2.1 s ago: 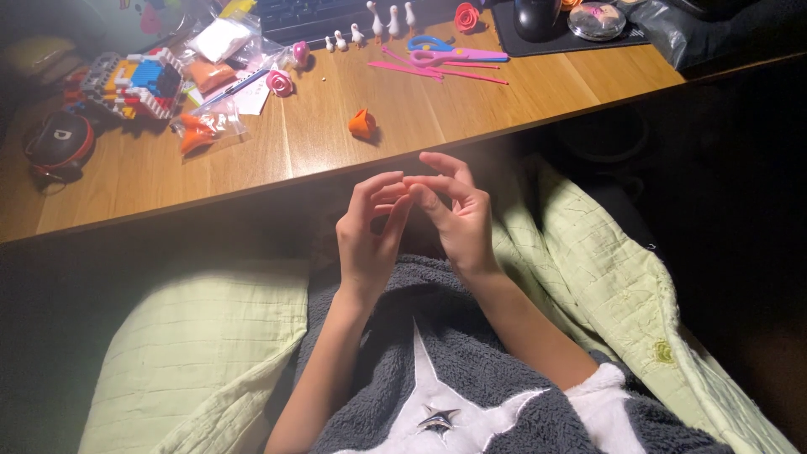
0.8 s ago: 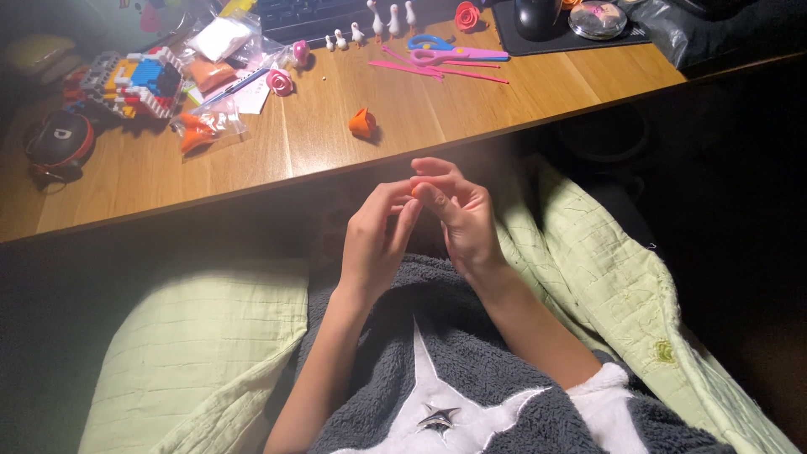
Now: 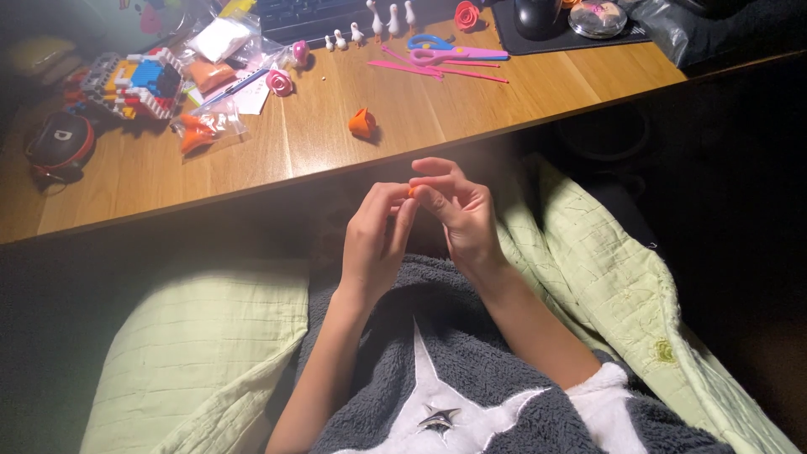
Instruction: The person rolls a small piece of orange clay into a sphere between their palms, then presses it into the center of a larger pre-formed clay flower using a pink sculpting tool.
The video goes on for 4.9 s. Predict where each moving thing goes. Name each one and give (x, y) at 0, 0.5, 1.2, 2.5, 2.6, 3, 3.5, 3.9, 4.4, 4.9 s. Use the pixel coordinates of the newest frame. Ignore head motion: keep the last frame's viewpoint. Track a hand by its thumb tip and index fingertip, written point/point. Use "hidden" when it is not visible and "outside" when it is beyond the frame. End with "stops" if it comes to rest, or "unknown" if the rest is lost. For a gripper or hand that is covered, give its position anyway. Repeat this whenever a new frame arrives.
left hand: (415, 200)/(421, 192) (406, 203)/(408, 200) (413, 205)/(419, 197) (403, 203)/(415, 207) (403, 204)/(415, 209) (406, 204)/(418, 208) (411, 206)/(421, 203) (411, 211)/(417, 204) (399, 208)/(410, 210) (400, 202)/(413, 208)
right hand: (414, 191)/(411, 179) (411, 195)/(408, 184) (414, 193)/(409, 183) (405, 195)/(403, 178) (405, 198)/(402, 183) (410, 193)/(403, 183) (412, 194)/(406, 185) (411, 201)/(409, 193) (402, 204)/(405, 188) (407, 195)/(405, 183)

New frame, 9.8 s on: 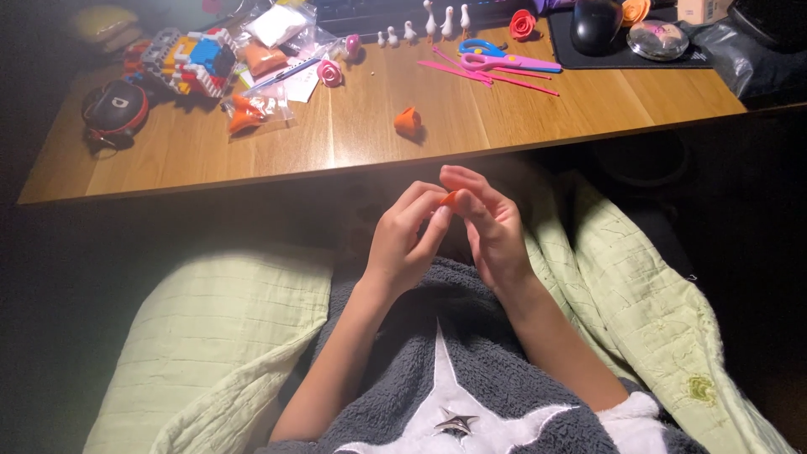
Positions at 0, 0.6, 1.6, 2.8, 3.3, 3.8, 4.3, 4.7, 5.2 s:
small orange clay petal: (450, 199) (445, 198) (439, 202) (446, 206) (446, 205) (452, 201) (443, 205) (449, 200) (483, 180)
left hand: (450, 206)/(458, 207) (439, 200)/(451, 200) (445, 207)/(455, 204) (449, 216)/(456, 221) (447, 215)/(456, 217) (451, 213)/(455, 209) (447, 215)/(452, 217) (446, 212)/(454, 210) (413, 138)/(401, 97)
right hand: (458, 193)/(445, 178) (472, 182)/(446, 179) (444, 203)/(445, 196) (449, 206)/(445, 195) (449, 204)/(448, 196) (455, 201)/(453, 196) (450, 205)/(443, 200) (447, 207)/(444, 188) (484, 184)/(483, 168)

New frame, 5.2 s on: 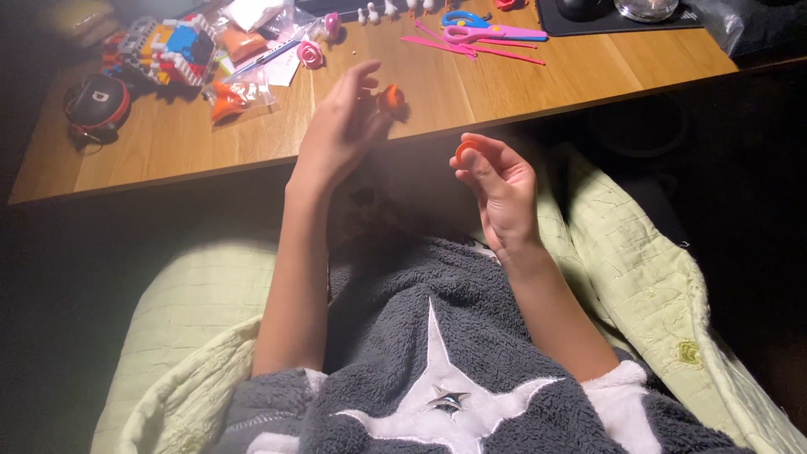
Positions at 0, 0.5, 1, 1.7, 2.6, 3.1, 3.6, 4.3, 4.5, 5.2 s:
small orange clay petal: (465, 150) (479, 158) (475, 176) (468, 156) (421, 138) (415, 137) (409, 132) (428, 137) (428, 137) (433, 142)
orange clay rose: (391, 98) (426, 145) (428, 149) (454, 180) (418, 155) (410, 152) (410, 152) (415, 150) (416, 150) (423, 154)
pink plastic sculpting knife: (439, 47) (439, 47) (439, 47) (439, 47) (439, 47) (423, 39) (457, 68) (539, 138) (540, 134) (535, 141)
left hand: (392, 110)/(378, 69) (428, 165)/(409, 117) (424, 165)/(412, 123) (458, 204)/(437, 147) (416, 179)/(390, 136) (410, 175)/(381, 135) (412, 175)/(379, 134) (413, 173)/(390, 127) (416, 173)/(393, 124) (417, 176)/(398, 127)
right hand: (466, 153)/(465, 138) (479, 163)/(481, 142) (467, 176)/(473, 170) (474, 153)/(474, 146) (436, 37)/(433, 29) (434, 29)/(435, 29) outside (522, 156)/(516, 152) (524, 147)/(511, 148) (532, 141)/(509, 142)

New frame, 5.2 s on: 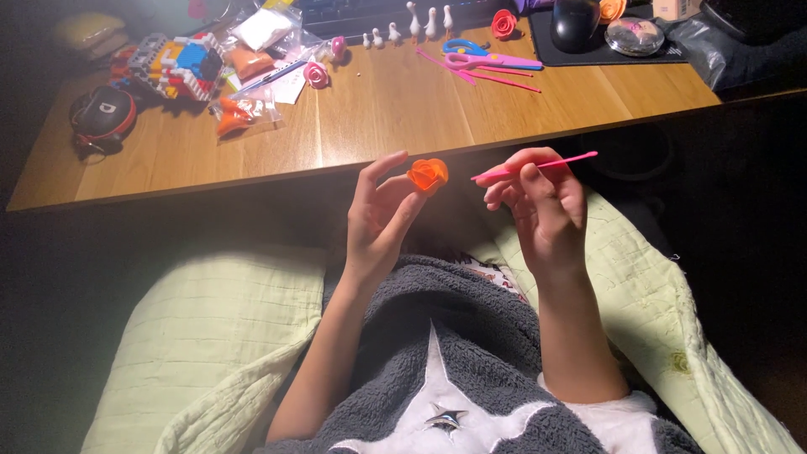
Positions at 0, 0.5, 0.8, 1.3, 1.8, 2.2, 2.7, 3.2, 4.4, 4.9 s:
small orange clay petal: (438, 164) (443, 168) (450, 173) (453, 176) (453, 176) (449, 176) (433, 173) (441, 177) (461, 194) (460, 192)
orange clay rose: (426, 175) (436, 183) (442, 189) (447, 193) (442, 197) (442, 198) (433, 201) (436, 203) (463, 223) (461, 221)
pink plastic sculpting knife: (535, 166) (531, 176) (522, 177) (520, 180) (527, 184) (522, 191) (518, 199) (542, 199) (531, 193) (534, 193)
left hand: (422, 196)/(405, 149) (432, 208)/(414, 156) (438, 211)/(423, 160) (439, 214)/(427, 162) (439, 217)/(422, 161) (443, 221)/(421, 163) (435, 222)/(404, 168) (438, 223)/(414, 171) (455, 240)/(455, 201) (451, 235)/(447, 196)
right hand: (531, 166)/(509, 166) (520, 177)/(507, 176) (505, 179)/(498, 181) (501, 182)/(494, 186) (506, 185)/(499, 190) (497, 198)/(487, 200) (492, 204)/(482, 206) (522, 206)/(516, 209) (509, 194)/(498, 197) (508, 193)/(501, 197)

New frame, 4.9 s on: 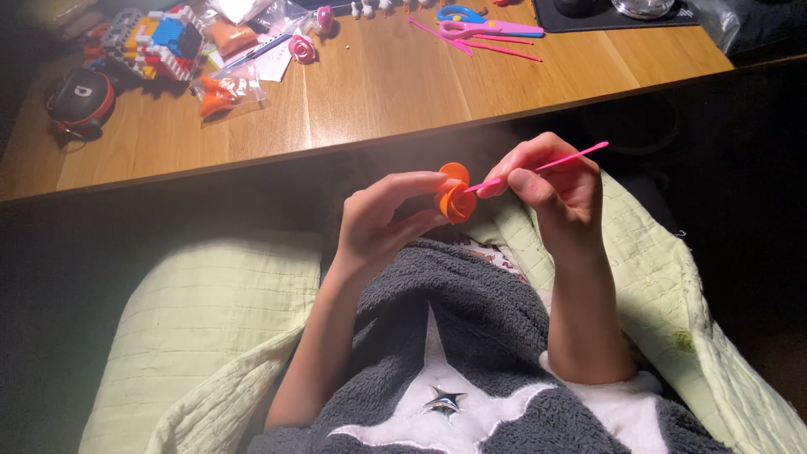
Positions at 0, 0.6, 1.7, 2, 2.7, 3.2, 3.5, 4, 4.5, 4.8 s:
small orange clay petal: (455, 172) (451, 173) (453, 179) (448, 171) (437, 156) (435, 155) (435, 155) (414, 164) (405, 153) (395, 144)
orange clay rose: (456, 202) (452, 202) (443, 202) (436, 195) (430, 186) (427, 185) (426, 184) (384, 164) (378, 151) (369, 142)
pink plastic sculpting knife: (533, 170) (533, 168) (528, 168) (527, 172) (522, 179) (521, 178) (518, 177) (502, 129) (485, 115) (458, 71)
left hand: (446, 218)/(442, 176) (440, 212)/(443, 182) (425, 201)/(435, 177) (417, 198)/(424, 167) (420, 195)/(419, 163) (421, 191)/(419, 161) (417, 190)/(415, 159) (370, 171)/(387, 149) (360, 159)/(378, 140) (354, 158)/(372, 136)
right hand: (506, 172)/(499, 175) (503, 172)/(494, 174) (502, 172)/(492, 170) (499, 176)/(489, 172) (492, 179)/(487, 174) (490, 177)/(487, 172) (490, 176)/(487, 170) (485, 122)/(483, 107) (470, 110)/(471, 100) (462, 101)/(461, 82)

